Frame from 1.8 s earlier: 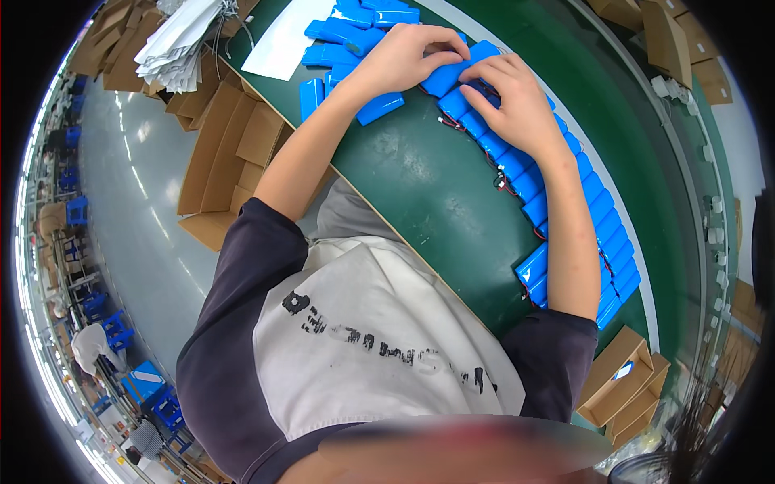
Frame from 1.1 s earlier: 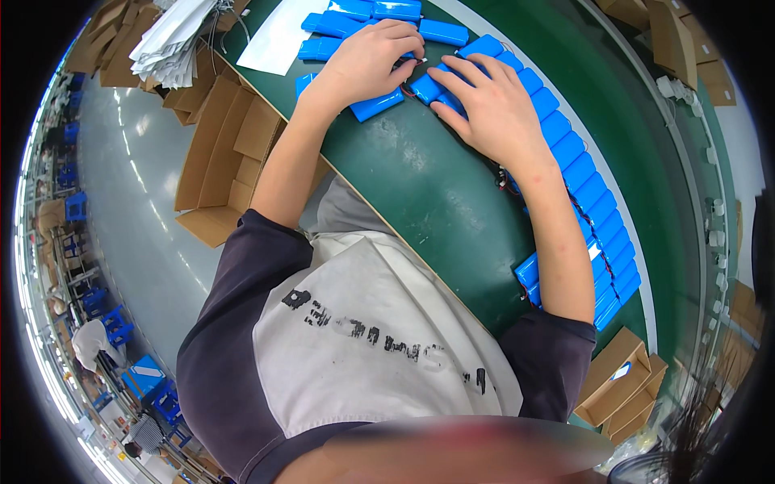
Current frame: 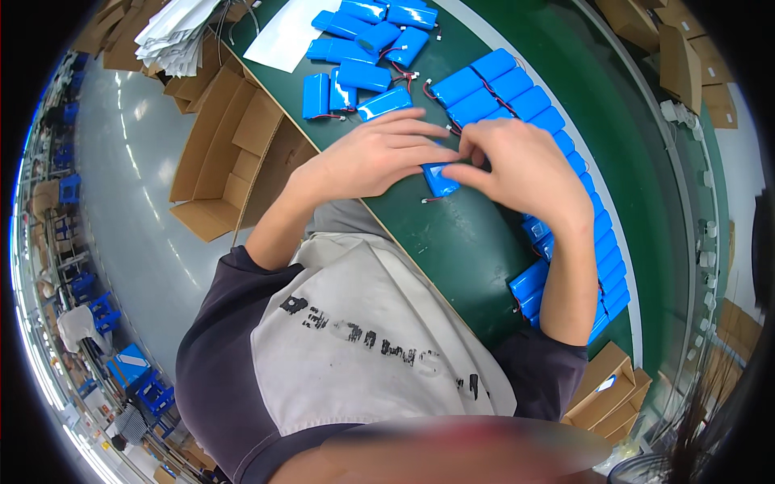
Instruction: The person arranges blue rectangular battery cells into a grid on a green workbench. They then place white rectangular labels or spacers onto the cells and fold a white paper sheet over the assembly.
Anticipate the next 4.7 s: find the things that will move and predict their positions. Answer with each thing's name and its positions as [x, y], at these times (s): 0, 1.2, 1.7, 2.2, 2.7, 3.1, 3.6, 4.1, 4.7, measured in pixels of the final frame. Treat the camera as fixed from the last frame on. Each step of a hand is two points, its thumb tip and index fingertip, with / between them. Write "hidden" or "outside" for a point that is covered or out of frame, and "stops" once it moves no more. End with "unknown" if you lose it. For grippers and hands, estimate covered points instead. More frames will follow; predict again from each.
blue battery pack: [316, 96] [316, 96] [325, 95] [328, 105] [356, 94] [448, 230] [486, 224] [467, 172] [467, 172]
blue battery pack: [344, 91] [344, 91] [349, 107] [343, 118] [376, 103] [470, 218] [503, 244] [481, 199] [481, 199]
blue battery pack: [384, 105] [431, 197] [426, 214] [425, 216] [430, 215] [483, 247] [513, 267] [496, 222] [496, 222]
blue battery pack: [441, 179] [450, 216] [445, 207] hidden hidden hidden hidden [507, 244] [508, 244]
blue battery pack: [363, 75] [363, 75] [363, 75] [363, 75] [363, 75] [363, 75] [363, 75] [404, 47] [395, 155]
blue battery pack: [339, 51] hidden hidden hidden hidden hidden hidden hidden [375, 133]
blue battery pack: [339, 24] hidden hidden hidden hidden hidden hidden hidden [326, 122]
left hand: [422, 174]/[450, 153] [407, 207]/[429, 210] [365, 112]/[366, 67] [354, 121]/[362, 94] [384, 122]/[388, 96] [433, 251]/[475, 224] [468, 245]/[524, 218] [411, 62]/[418, 29] [377, 169]/[406, 143]
right hand: [453, 172]/[474, 160] [444, 247]/[447, 186] [414, 224]/[414, 191] [413, 226]/[412, 194] [415, 226]/[416, 196] [468, 247]/[488, 222] [482, 256]/[534, 203] [485, 257]/[524, 207] [486, 252]/[507, 215]

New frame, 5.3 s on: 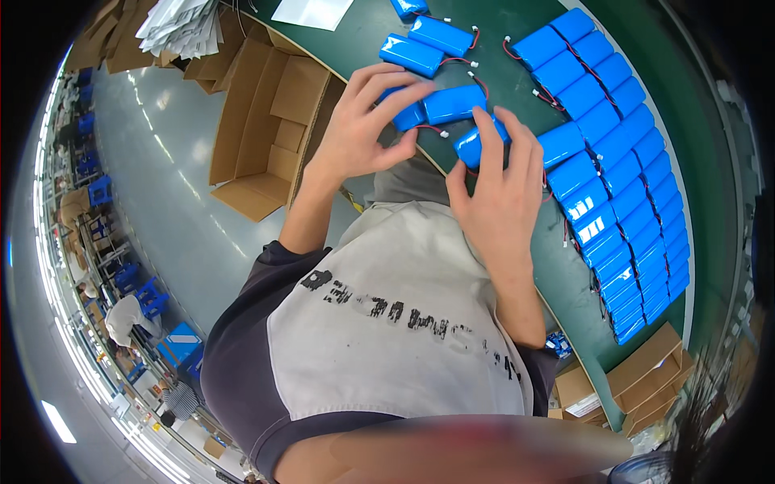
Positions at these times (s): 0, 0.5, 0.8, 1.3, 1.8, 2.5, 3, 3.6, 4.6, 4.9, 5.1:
blue battery pack: [481, 140] [481, 173] [486, 175] [495, 179] [495, 182] [519, 171] hidden hidden hidden [531, 128] [531, 128]
blue battery pack: [454, 104] [461, 108] [441, 78] [459, 123] [461, 121] [475, 160] [462, 137] [512, 79] [520, 93] [513, 94] [513, 94]
blue battery pack: [402, 109] [424, 135] [387, 100] [408, 108] [434, 114] [458, 170] [431, 125] [485, 63] [491, 71] stops
blue battery pack: [411, 54] [411, 54] [411, 54] [411, 54] [411, 54] [411, 54] [411, 54] [359, 32] [428, 23] [430, 18] [430, 15]
blue battery pack: [441, 36] [441, 36] [441, 36] [441, 36] [441, 36] [441, 36] [441, 36] [388, 39] [460, 19] [460, 34] [467, 24]
left hand: [410, 126]/[433, 94] [446, 126]/[439, 103] [420, 96]/[431, 70] [440, 138]/[469, 105] [470, 147]/[479, 103] [462, 196]/[497, 147] [441, 65]/[450, 21] [396, 61]/[398, 29] [471, 46]/[492, 10] [468, 58]/[492, 19] [453, 17]/outside
right hand: [476, 165]/[480, 112] [478, 205]/[465, 162] [476, 207]/[469, 167] [486, 206]/[480, 166] [491, 204]/[492, 157] [494, 183]/[503, 141] [426, 165]/[414, 121] [458, 85]/[461, 59] [455, 134]/[462, 88] [516, 48]/[496, 24] outside

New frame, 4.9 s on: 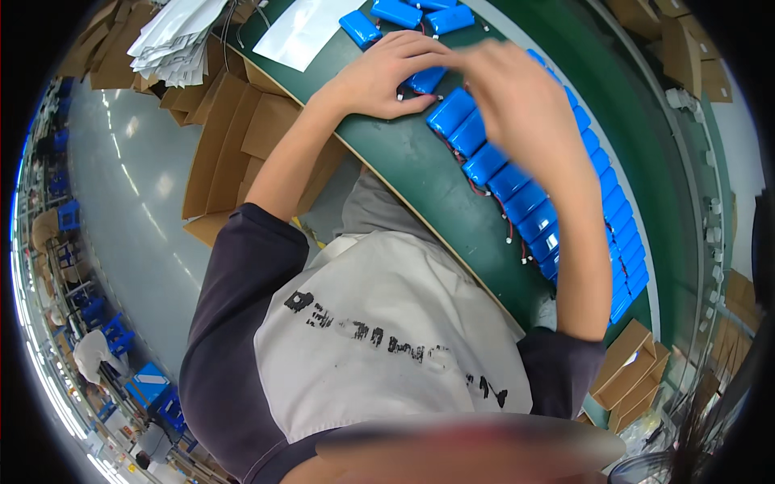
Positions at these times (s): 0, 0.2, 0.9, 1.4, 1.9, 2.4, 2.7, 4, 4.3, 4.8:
blue battery pack: [425, 79] [433, 69] [427, 73] [427, 73] [427, 73] [427, 73] [427, 73] [427, 73] [427, 73] [423, 97]
blue battery pack: [397, 12] [397, 12] [397, 12] [423, 29] [433, 33] [428, 25] [426, 22] hidden [441, 21] [479, 68]
blue battery pack: [451, 18] [440, 21] [473, 30] [480, 51] [476, 38] [477, 27] [479, 21] [483, 31] [502, 42] hidden
blue battery pack: hidden outside [464, 15] [493, 31] [490, 34] [497, 35] [496, 30] [501, 44] hidden hidden
blue battery pack: hidden outside outside [439, 7] [440, 8] [441, 3] [451, 22] [459, 22] [482, 30] [486, 32]
left hand: [431, 100]/[455, 64] [420, 63]/[429, 37] [443, 7]/outside [448, 34]/outside [448, 33]/outside [434, 33]/outside [439, 42]/[460, 7] [455, 41]/[468, 10] [429, 44]/[445, 14] [451, 79]/[456, 39]
right hand: [475, 90]/[458, 70] [440, 29]/outside [461, 45]/[455, 3] [483, 41]/[481, 14] [466, 45]/[464, 12] [472, 43]/[475, 7] [471, 40]/[481, 4] [477, 46]/[479, 4] [477, 46]/[481, 16] [482, 40]/[484, 19]

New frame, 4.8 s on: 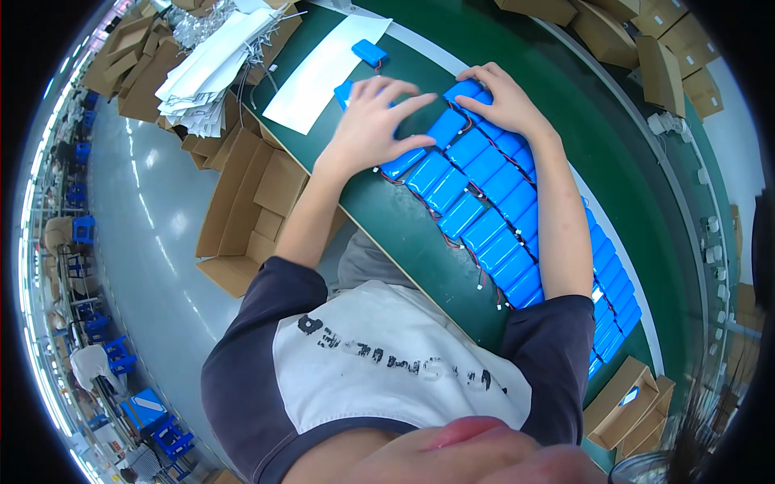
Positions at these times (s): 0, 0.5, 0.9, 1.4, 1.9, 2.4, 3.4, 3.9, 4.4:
blue battery pack: [388, 132] [394, 131] [419, 114] [421, 112] [421, 117] [426, 115] [430, 113] [422, 120] [422, 120]
blue battery pack: hidden [387, 93] [387, 93] [399, 92] [367, 115] [380, 151] stops
left hand: [429, 143]/[431, 105] [403, 152]/[409, 131] [419, 123]/[431, 108] [396, 105]/[409, 87] [354, 126]/[354, 102] [355, 126]/[369, 115] [433, 215]/[470, 176] [448, 240]/[493, 210] [416, 210]/[452, 150]
right hand: [458, 101]/[461, 80] [456, 103]/[456, 81] [453, 101]/[455, 79] [422, 122]/[427, 92] [416, 113]/[431, 97] [420, 112]/[435, 98] [467, 98]/[457, 77] [467, 113]/[449, 87] [460, 120]/[444, 85]

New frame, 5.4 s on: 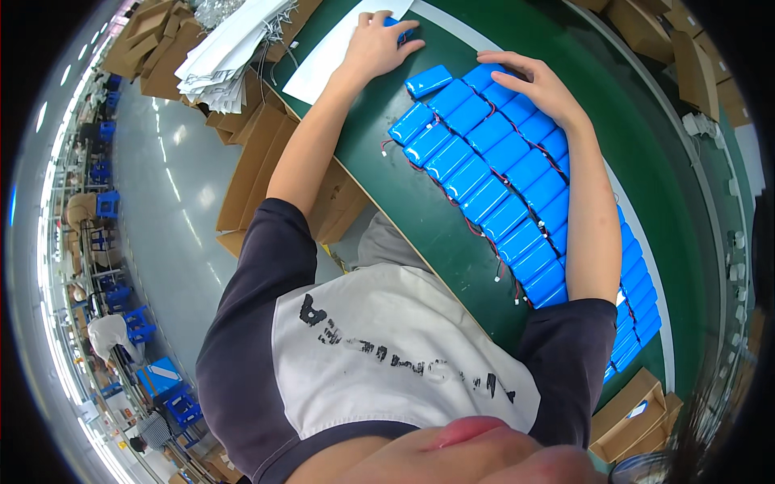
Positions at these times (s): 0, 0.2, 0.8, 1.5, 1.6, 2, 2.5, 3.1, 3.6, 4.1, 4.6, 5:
blue battery pack: [395, 30] [421, 34] [462, 59] [458, 67] [459, 67] [463, 60] stops
large white paper sheet: [337, 48] [337, 48] [337, 48] [355, 43] [361, 43] [376, 33] hidden hidden hidden outside outside [265, 1]
white label strip: hidden hidden hidden hidden hidden hidden hidden outside outside outside [610, 7] [504, 77]
left hand: [412, 36]/[413, 22] [434, 39]/[437, 23] [445, 57]/[462, 36] [378, 45]/[365, 28] [379, 53]/[373, 42] [375, 22]/[383, 16] unknown
right hand: [493, 77]/[481, 60] [492, 77]/[479, 62] [484, 73]/[479, 40] [455, 78]/[452, 59] [457, 75]/[454, 57] outside unknown

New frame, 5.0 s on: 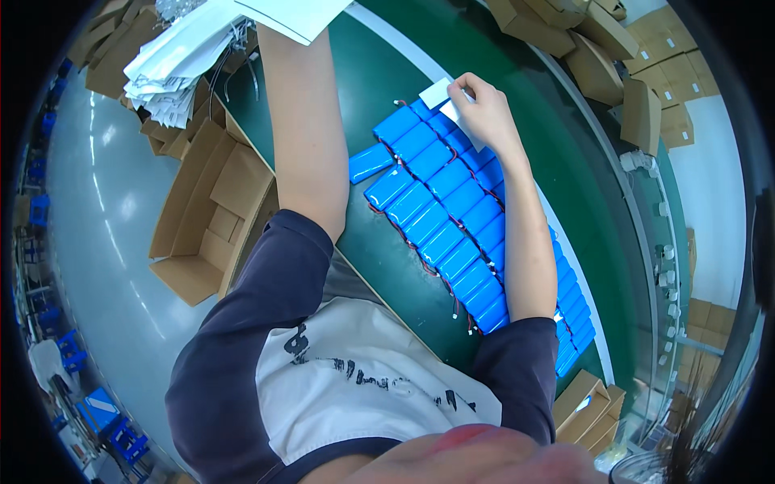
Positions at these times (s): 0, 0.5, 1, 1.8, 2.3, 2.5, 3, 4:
large white paper sheet: [297, 15] [321, 40] [316, 46] hidden hidden hidden hidden hidden
white label strip: [463, 119] [458, 111] [447, 111] [443, 133] [440, 147] [435, 176] [417, 185] [456, 112]
white rectangular label: [436, 93] [432, 97] [427, 98] [414, 102] [414, 102] [414, 102] [414, 102] hidden
white rectangular label: hidden hidden hidden hidden hidden [375, 146] [368, 164] [360, 158]
left hand: [344, 69]/[385, 57] [358, 88]/[397, 79] [357, 98]/[393, 89] [341, 101]/[377, 92] [339, 97]/[375, 89] [328, 94]/[366, 86] [318, 88]/[356, 82] [321, 82]/[358, 82]
right hand: [450, 87]/[454, 91] [440, 99]/[456, 93] [438, 88]/[441, 72] [405, 113]/[405, 104] [405, 113]/[407, 100] [396, 137]/[383, 109] [380, 150]/[367, 137] [413, 112]/[404, 87]

